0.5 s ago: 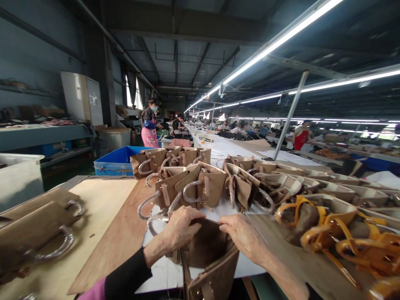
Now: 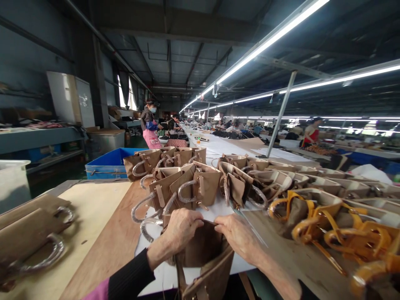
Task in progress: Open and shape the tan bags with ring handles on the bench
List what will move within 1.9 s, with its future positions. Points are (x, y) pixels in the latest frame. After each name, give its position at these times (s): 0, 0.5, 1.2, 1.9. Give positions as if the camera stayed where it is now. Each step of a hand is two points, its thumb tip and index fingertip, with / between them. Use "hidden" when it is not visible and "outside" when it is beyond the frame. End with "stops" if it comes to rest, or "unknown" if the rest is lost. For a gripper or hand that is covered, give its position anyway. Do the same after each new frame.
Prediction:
tan handbag with ring handles: (201, 257) (202, 258) (198, 256) (193, 253)
left hand: (201, 222)/(201, 228) (211, 225)/(208, 232) (195, 221)/(192, 230) (169, 222)/(174, 227)

